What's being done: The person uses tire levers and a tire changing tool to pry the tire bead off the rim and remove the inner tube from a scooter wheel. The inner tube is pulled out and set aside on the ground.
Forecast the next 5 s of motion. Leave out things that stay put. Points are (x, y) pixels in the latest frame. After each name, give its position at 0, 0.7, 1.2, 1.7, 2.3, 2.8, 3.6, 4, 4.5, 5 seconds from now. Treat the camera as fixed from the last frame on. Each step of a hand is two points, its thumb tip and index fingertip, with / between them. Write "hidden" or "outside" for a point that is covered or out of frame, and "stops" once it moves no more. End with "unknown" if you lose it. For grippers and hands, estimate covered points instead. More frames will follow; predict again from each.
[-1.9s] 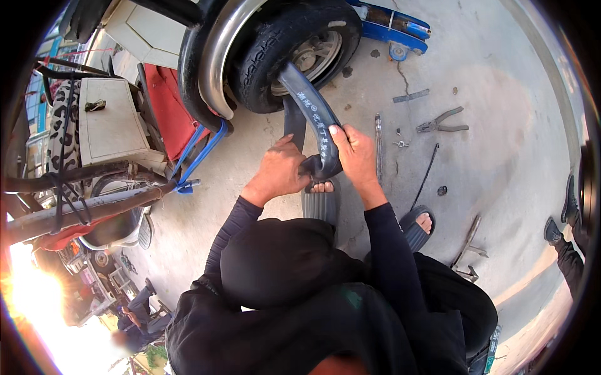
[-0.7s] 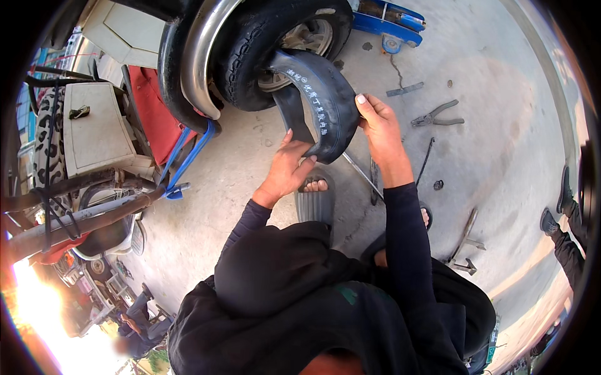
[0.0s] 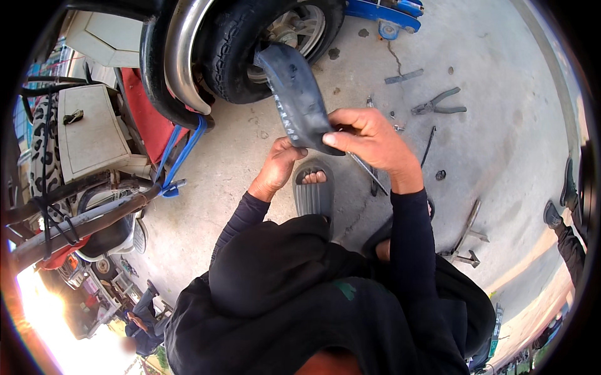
black rubber inner tube: (299, 101) (315, 118) (321, 120) (322, 114) (313, 95) (316, 113) (320, 115) (338, 92) (338, 94) (314, 116)
left hand: (293, 153)/(307, 135) (267, 105)/(280, 117) (281, 109)/(292, 121) (288, 98)/(293, 103) (322, 118)/(312, 104) (327, 84)/(324, 83) (280, 103)/(283, 86) (264, 93)/(262, 79) (262, 91)/(260, 81) (265, 93)/(266, 84)
right hand: (329, 136)/(318, 130) (299, 168)/(297, 160) (327, 61)/(340, 76) (338, 96)/(349, 114) (328, 112)/(340, 121) (331, 115)/(341, 121) (302, 93)/(319, 68) (287, 100)/(293, 96) (293, 107)/(302, 106) (302, 81)/(299, 74)

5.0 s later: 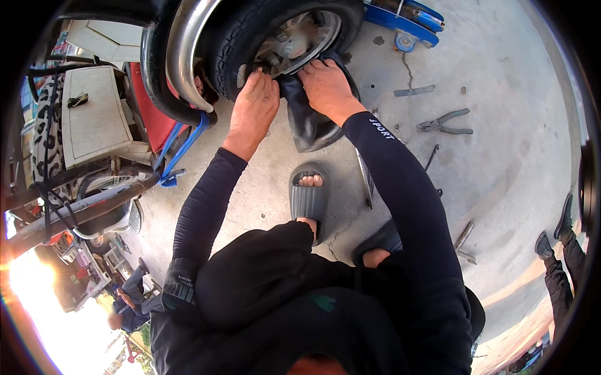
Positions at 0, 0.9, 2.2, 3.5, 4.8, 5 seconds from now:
black rubber inner tube: (315, 120) (313, 127) (319, 125) (341, 107) (321, 122) (321, 123)
left hand: (265, 95)/(267, 86) (283, 91)/(284, 85) (290, 92)/(291, 89) (293, 92)/(295, 89) (292, 102)/(290, 95) (291, 102)/(289, 95)
right hand: (306, 83)/(303, 76) (303, 85)/(298, 69) (313, 89)/(303, 80) (306, 81)/(303, 72) (303, 93)/(288, 82) (300, 93)/(287, 85)

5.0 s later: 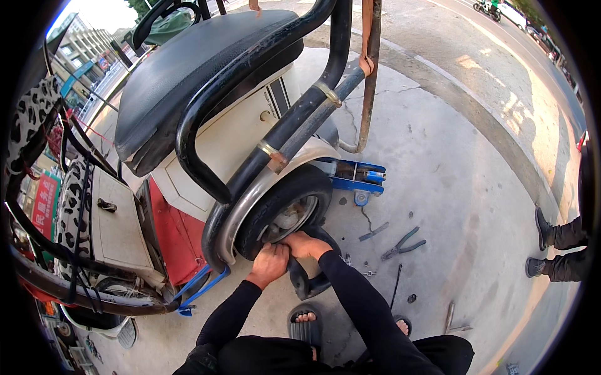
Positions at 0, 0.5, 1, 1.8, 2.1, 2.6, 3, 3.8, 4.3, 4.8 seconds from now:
black rubber inner tube: (308, 272) (308, 269) (311, 269) (303, 269) (330, 277) (362, 281) (365, 283) (375, 252) (370, 256) (382, 276)
left hand: (285, 257)/(284, 252) (285, 255)/(284, 247) (279, 259)/(280, 251) (284, 251)/(284, 247) (288, 260)/(293, 244) (319, 270)/(320, 242) (316, 268)/(320, 254) (317, 281)/(313, 245) (303, 268)/(316, 246) (329, 297)/(344, 282)
right hand: (290, 250)/(279, 244) (290, 247)/(280, 242) (296, 248)/(289, 245) (310, 243)/(317, 231) (359, 265)/(368, 253) (419, 257)/(424, 265) (431, 245)/(422, 250) (422, 254)/(424, 236) (428, 247)/(427, 241) (426, 261)/(427, 257)

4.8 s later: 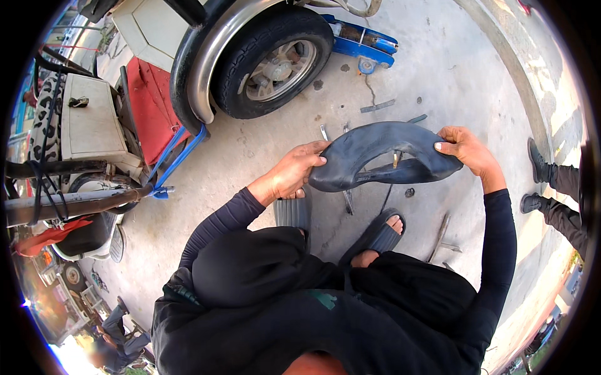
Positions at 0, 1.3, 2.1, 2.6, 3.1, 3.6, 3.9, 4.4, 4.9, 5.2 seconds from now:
black rubber inner tube: (383, 155) (368, 144) stops
metal ratcheting tire changing tool: (441, 242) (441, 242) (441, 242) (441, 242) (450, 265) (444, 264) (500, 238) (441, 130) (438, 70) (440, 54)
left hand: (323, 163)/(341, 148) (209, 102)/(217, 88) (292, 145)/(296, 131) (297, 17)/outside (285, 5)/outside (322, 25)/(299, 13) (421, 132)/(429, 106) (386, 149)/(374, 139) (392, 133)/(378, 140) (409, 130)/(396, 143)
right hand: (437, 146)/(437, 144) (358, 206)/(361, 198) (408, 181)/(413, 174) (401, 277)/(405, 281) (405, 269)/(414, 278) (422, 286)/(423, 293) (498, 266)/(502, 270) (492, 143)/(497, 137) (421, 158)/(420, 154) (462, 100)/(466, 95)

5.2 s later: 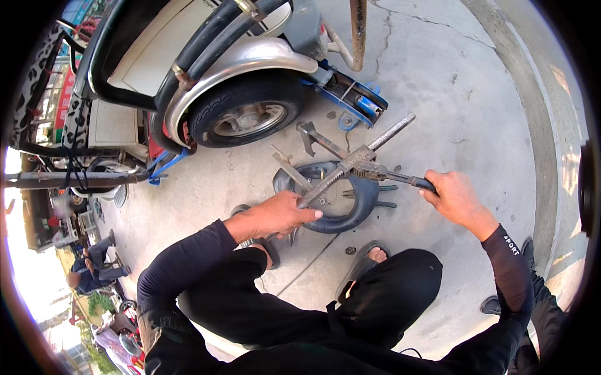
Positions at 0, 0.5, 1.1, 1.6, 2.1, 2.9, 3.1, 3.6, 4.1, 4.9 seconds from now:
metal ratcheting tire changing tool: (352, 164) (352, 176) (338, 187) (315, 214) (248, 252) (244, 235) (228, 217) (210, 202) (211, 202) (198, 189)
left hand: (321, 214)/(304, 220) (323, 211)/(306, 215) (300, 200)/(294, 190) (287, 224)/(310, 224) (268, 252)/(270, 258) (242, 254)/(242, 257) (228, 236)/(227, 247) (207, 211)/(203, 213) (205, 212)/(200, 211) (188, 194)/(184, 194)
right hand: (421, 196)/(432, 192) (418, 200)/(431, 198) (388, 233)/(404, 232) (302, 256)/(301, 256) (241, 277)/(236, 280) (308, 233)/(318, 225) (286, 218)/(295, 209) (253, 220)/(267, 215) (241, 236)/(251, 237) (240, 223)/(253, 225)

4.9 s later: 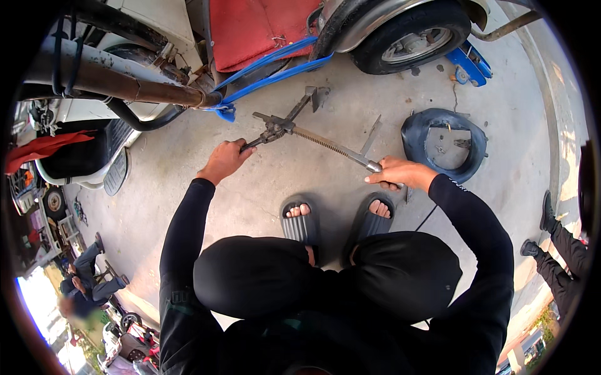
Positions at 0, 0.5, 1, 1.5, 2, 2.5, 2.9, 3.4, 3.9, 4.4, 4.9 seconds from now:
metal ratcheting tire changing tool: (300, 133) (316, 104) (328, 86) (322, 80) (325, 80) (326, 80) (324, 81) (327, 82) (320, 80) (327, 80) (326, 81)
left hand: (252, 150)/(241, 153) (269, 117)/(262, 129) (280, 89)/(271, 96) (266, 81)/(259, 85) (287, 85)/(278, 92) (296, 90)/(287, 94) (310, 90)/(305, 98) (315, 97)/(312, 96) (317, 92)/(310, 94) (314, 105)/(309, 105) (302, 94)/(296, 106)
right hand: (367, 180)/(383, 180) (364, 148)/(372, 154) (366, 127)/(368, 130) (362, 121)/(361, 122) (362, 125)/(361, 126) (361, 128)/(360, 127) (360, 125)/(358, 124) (359, 125)/(358, 123) (343, 122)/(342, 123) (359, 123)/(357, 122) (358, 122)/(357, 123)

